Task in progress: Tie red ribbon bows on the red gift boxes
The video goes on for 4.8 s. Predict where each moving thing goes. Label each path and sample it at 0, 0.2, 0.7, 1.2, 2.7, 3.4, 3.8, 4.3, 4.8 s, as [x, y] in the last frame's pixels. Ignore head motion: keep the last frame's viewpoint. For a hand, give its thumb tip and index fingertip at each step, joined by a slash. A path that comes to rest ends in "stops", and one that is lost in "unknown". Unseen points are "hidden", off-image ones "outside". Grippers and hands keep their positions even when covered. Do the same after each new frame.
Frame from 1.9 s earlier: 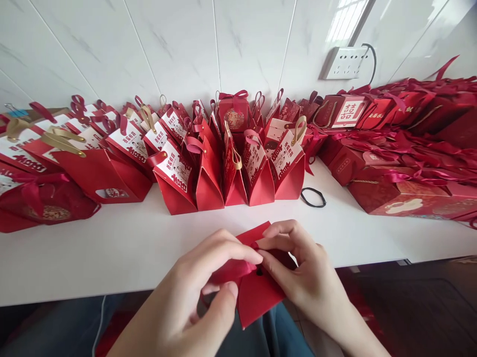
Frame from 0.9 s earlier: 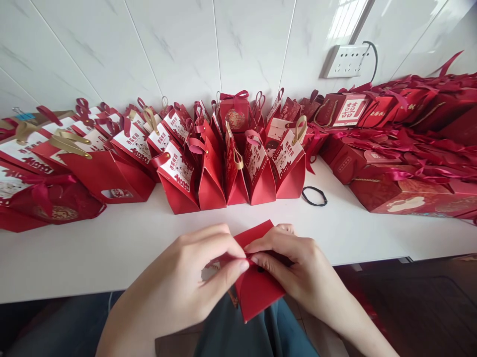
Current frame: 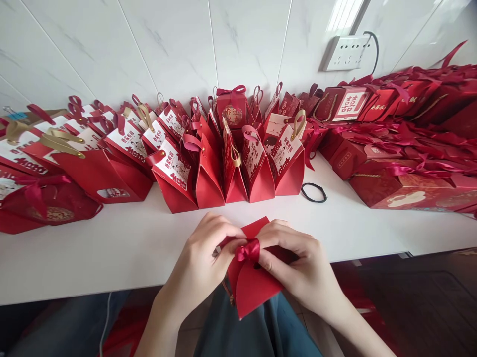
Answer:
plain red gift box: [252, 273] [250, 271] [253, 266] [255, 260] [259, 260] stops
red satin ribbon: [249, 252] [247, 253] [252, 248] [259, 240] [255, 250] stops
left hand: [237, 235]/[241, 249] [238, 249]/[245, 258] [245, 238]/[254, 265] [244, 232]/[245, 265] [224, 256]/[225, 276] [229, 247]/[218, 278] [232, 247]/[232, 270] [229, 243]/[225, 272] [226, 241]/[226, 269]
right hand: [253, 246]/[249, 260] [253, 245]/[250, 256] [255, 237]/[252, 244] [261, 249]/[262, 251] [304, 246]/[297, 242] [285, 255]/[290, 274] [288, 254]/[304, 281] [284, 238]/[297, 270] [290, 234]/[302, 262]

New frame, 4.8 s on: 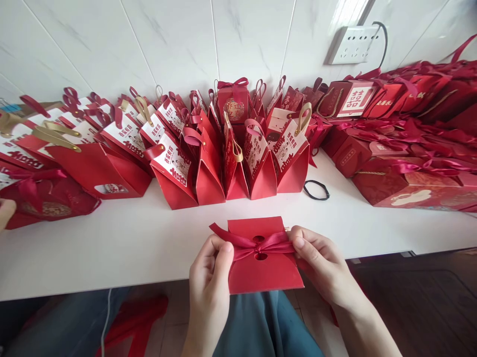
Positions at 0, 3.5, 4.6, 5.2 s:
plain red gift box: [261, 258] [256, 243] [261, 256] [266, 254]
left hand: [227, 239]/[227, 267] [224, 226]/[225, 248] [230, 257]/[230, 280] [235, 257]/[262, 245]
right hand: [294, 232]/[305, 260] outside [239, 212]/[242, 219] [298, 208]/[294, 223]

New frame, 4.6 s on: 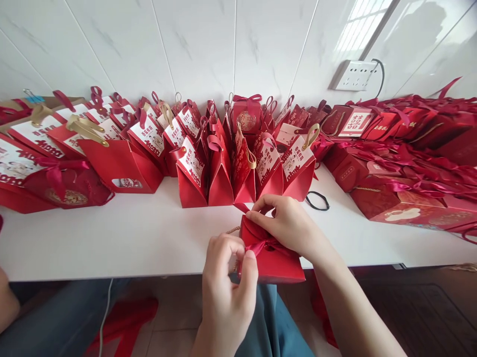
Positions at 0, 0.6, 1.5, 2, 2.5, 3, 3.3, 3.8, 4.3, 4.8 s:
red satin ribbon: [261, 245] [276, 243] [275, 241] [273, 242] [274, 242] [273, 243] [273, 242] [272, 242] [270, 242] [268, 241]
left hand: [243, 251]/[243, 272] [247, 253]/[271, 243] [246, 254]/[275, 238] [247, 252]/[273, 235] [247, 252]/[271, 233] [247, 251]/[270, 233] [247, 251]/[270, 233] [248, 252]/[271, 233] [247, 252]/[271, 233] [247, 249]/[247, 231]
right hand: [251, 213]/[253, 220] [305, 213]/[298, 228] [277, 201]/[279, 194] [312, 234]/[310, 257] [302, 247]/[297, 256] [294, 245]/[289, 256] [291, 248]/[298, 275] [298, 238]/[307, 271] [301, 240]/[298, 238] [296, 239]/[307, 270]

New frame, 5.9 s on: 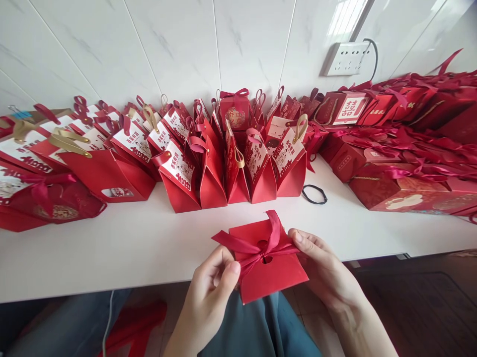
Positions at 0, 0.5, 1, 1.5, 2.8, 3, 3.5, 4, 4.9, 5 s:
plain red gift box: [267, 262] [262, 256] [263, 262] [275, 261] [280, 269] [279, 267] [280, 272] [280, 265] [277, 246] [277, 246]
red satin ribbon: [265, 251] [261, 246] [252, 250] [270, 249] [287, 263] [290, 263] [280, 261] [276, 256] [279, 233] [279, 233]
left hand: [237, 256]/[225, 284] [230, 250]/[219, 277] [236, 258]/[243, 260] [236, 260]/[266, 245] [271, 242]/[268, 223] [273, 246]/[265, 222] [272, 251]/[273, 223] [259, 235]/[261, 224] unknown
right hand: [290, 231]/[293, 253] [312, 214]/[311, 235] [248, 230]/[249, 238] [275, 204]/[278, 215] [338, 280]/[314, 259] [326, 263]/[327, 267] [263, 209]/[264, 203] [322, 260]/[311, 232] [315, 260]/[324, 222] [305, 284]/[322, 220]

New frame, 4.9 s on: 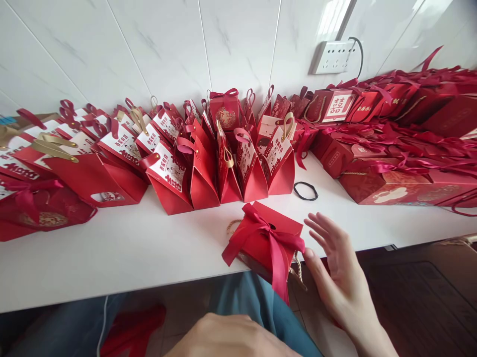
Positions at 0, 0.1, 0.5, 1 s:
red satin ribbon: [267, 230] [267, 230] [267, 232] [266, 241]
right hand: [303, 255]/[312, 217] [293, 279]/[309, 215] [281, 269]/[297, 213] [280, 277]/[291, 210]

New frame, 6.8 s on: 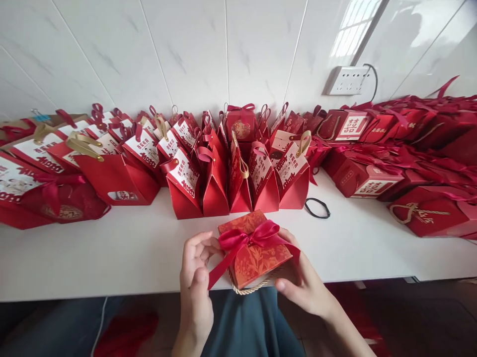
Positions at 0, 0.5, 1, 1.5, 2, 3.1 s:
orange-red floral gift box with bow: [254, 250] [255, 252] [254, 253] [256, 253] [261, 253] [262, 256]
right hand: [275, 278]/[268, 227] [291, 239]/[293, 266] [296, 242]/[302, 267] [300, 280]/[314, 315] [237, 348]/outside [257, 327]/outside

